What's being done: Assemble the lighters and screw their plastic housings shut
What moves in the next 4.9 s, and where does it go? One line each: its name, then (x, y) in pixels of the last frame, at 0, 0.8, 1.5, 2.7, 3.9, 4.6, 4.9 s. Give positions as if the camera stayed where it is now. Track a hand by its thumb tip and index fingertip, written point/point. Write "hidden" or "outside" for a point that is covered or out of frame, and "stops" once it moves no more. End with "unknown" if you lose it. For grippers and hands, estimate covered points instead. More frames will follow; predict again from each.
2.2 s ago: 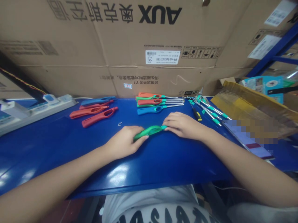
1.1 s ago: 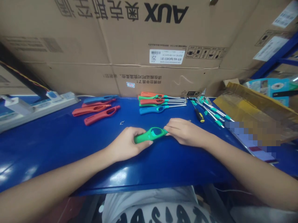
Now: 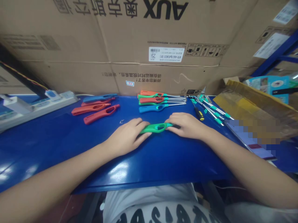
green utility lighter: (157, 128) (159, 129) (161, 135) (161, 134) (162, 132) stops
black and yellow screwdriver: (198, 113) (197, 107) (139, 120) (138, 120) stops
left hand: (150, 134)/(150, 127) (145, 136)/(145, 128) (150, 144)/(152, 136) (150, 143)/(153, 135) (152, 143)/(149, 125) (151, 138)/(141, 117) (150, 136)/(136, 113)
right hand: (167, 128)/(165, 127) (196, 111)/(196, 108) (139, 120)/(132, 121) (140, 119)/(133, 120) (140, 117)/(134, 116) stops

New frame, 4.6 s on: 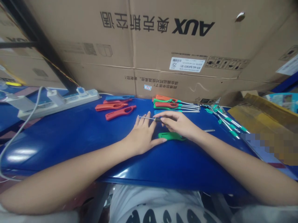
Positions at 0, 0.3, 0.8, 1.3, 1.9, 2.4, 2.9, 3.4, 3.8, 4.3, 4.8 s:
black and yellow screwdriver: (161, 120) (161, 120) (161, 119) (162, 118) (173, 119) (171, 121) (171, 122) (171, 122) (182, 114) (189, 115) (189, 115)
tiny silver screw: (139, 117) (139, 117) (139, 116) (141, 115) (150, 114) (149, 116) (145, 120) hidden hidden hidden hidden
left hand: (165, 140)/(156, 119) (164, 139)/(152, 114) (164, 137)/(152, 115) (163, 138)/(153, 115) (149, 118)/(148, 112) (150, 118)/(148, 118) (144, 119)/(144, 120) (139, 119)/(139, 121) (151, 114)/(150, 117) (159, 122)/(165, 123) (159, 123)/(165, 124)
right hand: (161, 119)/(153, 118) (161, 119)/(153, 118) (161, 119)/(154, 118) (162, 117)/(155, 116) (174, 118)/(167, 116) (172, 120)/(165, 119) (171, 121)/(164, 120) (171, 122)/(165, 120) (184, 114)/(179, 109) (194, 109)/(193, 109) (195, 110)/(194, 109)

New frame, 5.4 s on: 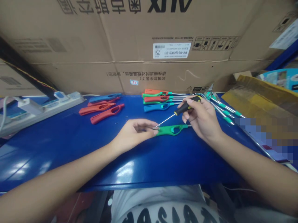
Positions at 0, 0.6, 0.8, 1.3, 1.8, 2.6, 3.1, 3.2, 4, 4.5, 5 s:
green utility lighter: (171, 130) (171, 130) (171, 130) (171, 130) (171, 130) (166, 131) (164, 134) (164, 134) (164, 134) (167, 134) (169, 133)
black and yellow screwdriver: (182, 110) (183, 110) (183, 110) (184, 112) (169, 104) (169, 106) (165, 113) (165, 113) (165, 113) (163, 113) (163, 117)
tiny silver screw: (155, 128) (157, 129) (157, 130) (157, 133) (156, 134) (152, 131) hidden hidden hidden hidden hidden
left hand: (159, 133)/(158, 127) (158, 133)/(159, 132) (158, 134)/(159, 134) (159, 136)/(159, 137) (161, 137)/(158, 139) (155, 140)/(159, 127) (157, 142)/(160, 132) (157, 142)/(160, 133) (158, 142)/(157, 135) (158, 143)/(157, 136) (161, 146)/(158, 139)
right hand: (186, 101)/(186, 100) (187, 101)/(187, 101) (187, 101)/(187, 102) (185, 105)/(185, 104) (157, 111)/(163, 88) (160, 117)/(168, 89) (159, 125)/(159, 99) (159, 126)/(158, 100) (160, 123)/(157, 101) (162, 118)/(155, 98) (162, 119)/(155, 102)

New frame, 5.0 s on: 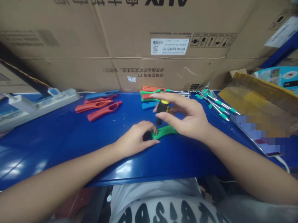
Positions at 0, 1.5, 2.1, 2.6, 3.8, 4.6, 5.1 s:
black and yellow screwdriver: (161, 112) (164, 111) (161, 112) (168, 114) (161, 110) (162, 111) (164, 114)
right hand: (160, 114)/(153, 97) (158, 117)/(154, 101) (165, 109)/(151, 100) (162, 116)/(155, 102) (163, 110)/(152, 95) (164, 109)/(153, 96) (158, 120)/(152, 106)

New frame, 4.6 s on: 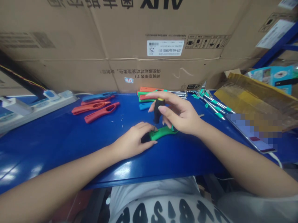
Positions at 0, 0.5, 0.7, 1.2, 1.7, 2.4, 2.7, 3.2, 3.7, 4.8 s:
green utility lighter: (166, 131) (164, 131) (165, 132) (165, 131) (166, 131) (167, 130) (165, 131) (161, 133) (158, 136) (158, 103)
black and yellow screwdriver: (158, 111) (160, 114) (155, 114) (159, 114) (157, 116) (161, 112) (156, 115) (154, 122) (157, 122) (199, 104)
left hand: (157, 142)/(157, 134) (156, 142)/(157, 133) (157, 142)/(157, 134) (157, 142)/(157, 133) (157, 142)/(157, 134) (157, 142)/(158, 134) (157, 142)/(157, 134) (157, 141)/(158, 133) (157, 140)/(157, 135) (147, 105)/(149, 103)
right hand: (160, 109)/(149, 96) (154, 120)/(148, 107) (159, 111)/(146, 99) (155, 117)/(149, 104) (158, 118)/(149, 111) (158, 111)/(154, 101) (159, 112)/(147, 104) (155, 121)/(144, 114) (149, 129)/(148, 117) (197, 105)/(193, 104)

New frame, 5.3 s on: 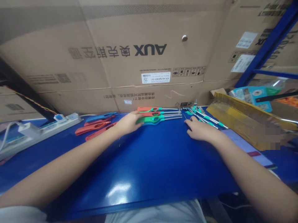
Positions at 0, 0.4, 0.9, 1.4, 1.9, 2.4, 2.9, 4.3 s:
red plastic lighter housing: (99, 133) (99, 133) (99, 133) (101, 132) (113, 127) (156, 148) (152, 145) (153, 143)
left hand: (143, 123)/(148, 117) (142, 124)/(144, 118) (121, 112)/(115, 119) (100, 136)/(102, 131) (109, 133)/(111, 130) (148, 151)/(154, 144) (144, 149)/(150, 138) (147, 148)/(150, 140)
right hand: (189, 129)/(186, 125) (186, 129)/(184, 124) (181, 122)/(177, 121) (171, 131)/(165, 130) (177, 131)/(175, 128) (193, 125)/(190, 122) (162, 146)/(160, 136) (161, 150)/(164, 140)

